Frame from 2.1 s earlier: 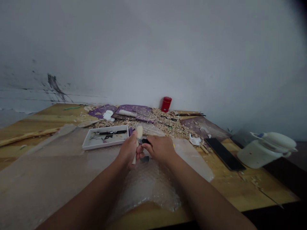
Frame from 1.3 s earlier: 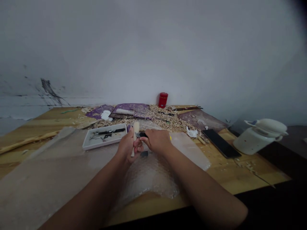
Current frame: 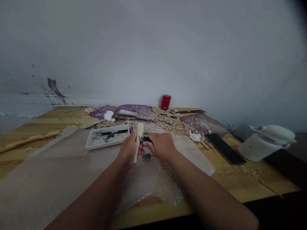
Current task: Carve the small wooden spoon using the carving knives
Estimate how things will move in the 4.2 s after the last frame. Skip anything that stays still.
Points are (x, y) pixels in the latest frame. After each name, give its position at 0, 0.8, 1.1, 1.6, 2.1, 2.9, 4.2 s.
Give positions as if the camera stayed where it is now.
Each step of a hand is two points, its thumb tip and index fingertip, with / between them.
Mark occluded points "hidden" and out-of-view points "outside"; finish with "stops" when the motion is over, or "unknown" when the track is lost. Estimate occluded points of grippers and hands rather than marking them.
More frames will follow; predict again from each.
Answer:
small pale wooden spoon blank: (138, 139) (139, 138) (140, 139) (139, 138) (139, 138) (142, 139) (142, 125)
black and yellow carving knife: (149, 139) (149, 138) (152, 138) (151, 138) (147, 140) (152, 137) (160, 130)
left hand: (137, 130)/(141, 141) (138, 130)/(142, 144) (140, 131)/(142, 146) (137, 130)/(142, 143) (135, 130)/(141, 145) (142, 130)/(144, 145) (148, 136)/(148, 133)
right hand: (144, 143)/(151, 142) (144, 141)/(152, 139) (146, 143)/(153, 139) (146, 140)/(151, 141) (142, 142)/(149, 142) (148, 142)/(154, 137) (155, 132)/(157, 134)

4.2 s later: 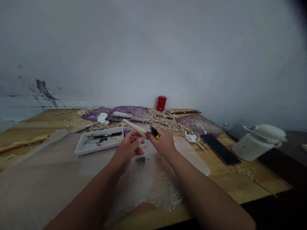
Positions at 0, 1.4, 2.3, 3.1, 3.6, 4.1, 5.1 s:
black and yellow carving knife: (154, 132) (146, 142) (144, 143) (145, 140) (144, 143) (161, 126) (161, 127)
left hand: (141, 139)/(142, 136) (141, 150)/(146, 135) (137, 144)/(138, 140) (138, 144)/(138, 141) (140, 144)/(140, 141) (137, 147)/(137, 143) (137, 148)/(138, 143)
right hand: (149, 134)/(152, 136) (141, 145)/(143, 141) (139, 146)/(146, 145) (141, 143)/(147, 144) (140, 146)/(144, 145) (157, 127)/(160, 131) (155, 128)/(158, 133)

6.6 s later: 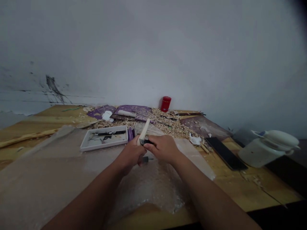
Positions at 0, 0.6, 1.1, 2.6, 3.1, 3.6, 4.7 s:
small pale wooden spoon blank: (143, 132) (145, 135) (144, 133) (141, 132) (146, 141) (146, 139) (144, 134)
black and yellow carving knife: (150, 142) (158, 132) (151, 139) (151, 138) (158, 132) (158, 131) (151, 141)
left hand: (146, 151)/(148, 143) (149, 150)/(147, 148) (148, 148)/(146, 149) (149, 145)/(147, 138) (150, 155)/(150, 148) (150, 155)/(150, 150) (148, 152)/(151, 142)
right hand: (144, 145)/(149, 145) (156, 133)/(159, 136) (147, 140)/(153, 139) (147, 140)/(151, 142) (152, 135)/(156, 137) (160, 128)/(163, 131) (146, 145)/(151, 144)

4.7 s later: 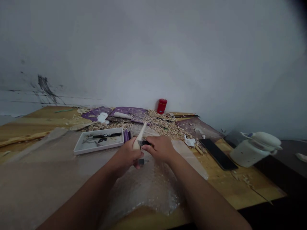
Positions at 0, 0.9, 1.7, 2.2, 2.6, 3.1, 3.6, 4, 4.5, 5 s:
small pale wooden spoon blank: (140, 136) (142, 138) (141, 140) (142, 143) (144, 141) (140, 135) (146, 142) (138, 135) (139, 132) (134, 137)
black and yellow carving knife: (147, 143) (165, 126) (172, 123) (154, 133) (170, 125) (146, 146) (163, 128) (151, 136) (148, 141) (146, 144)
left hand: (144, 154)/(147, 144) (146, 153)/(144, 147) (147, 158)/(147, 151) (145, 159)/(146, 151) (149, 161)/(146, 154) (143, 156)/(146, 143) (146, 164)/(151, 147) (143, 152)/(142, 144) (142, 141)/(143, 138) (133, 133)/(136, 141)
right hand: (142, 147)/(147, 146) (162, 127)/(163, 131) (167, 124)/(168, 128) (150, 135)/(155, 137) (168, 123)/(168, 128) (141, 149)/(143, 149) (159, 129)/(162, 132) (149, 137)/(153, 140) (144, 143)/(148, 144) (142, 148)/(148, 148)

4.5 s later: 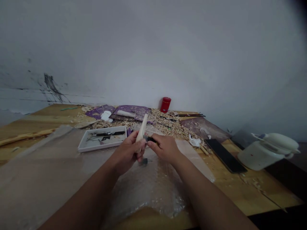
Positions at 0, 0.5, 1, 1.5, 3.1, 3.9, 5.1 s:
small pale wooden spoon blank: (142, 131) (137, 136) (137, 137) (136, 136) (137, 137) (135, 140) (135, 133)
black and yellow carving knife: (152, 140) (150, 143) (145, 148) (143, 150) (142, 150) (157, 134) (152, 140)
left hand: (145, 140)/(146, 137) (137, 132)/(140, 140) (137, 132)/(139, 140) (136, 132)/(136, 138) (138, 135)/(138, 140) (136, 132)/(141, 139) (145, 141)/(141, 140)
right hand: (148, 142)/(151, 144) (145, 147)/(151, 148) (142, 150)/(148, 148) (137, 155)/(144, 152) (135, 156)/(140, 152) (154, 134)/(158, 137) (145, 143)/(153, 141)

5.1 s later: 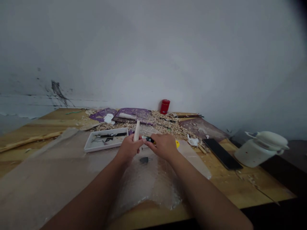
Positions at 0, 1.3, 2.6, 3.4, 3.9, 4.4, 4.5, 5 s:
small pale wooden spoon blank: (137, 134) (134, 139) hidden (142, 148) (137, 133) (139, 139) (138, 140) (140, 144)
black and yellow carving knife: (152, 140) (144, 152) (155, 136) (158, 136) (150, 144) (151, 139) stops
left hand: (146, 141)/(142, 141) (133, 130)/(137, 135) unknown
right hand: (146, 142)/(153, 141) (139, 156)/(146, 153) (151, 137)/(156, 139) (152, 142)/(152, 131) (145, 146)/(148, 147) (148, 142)/(148, 139) (147, 144)/(147, 140) (147, 145)/(149, 144)

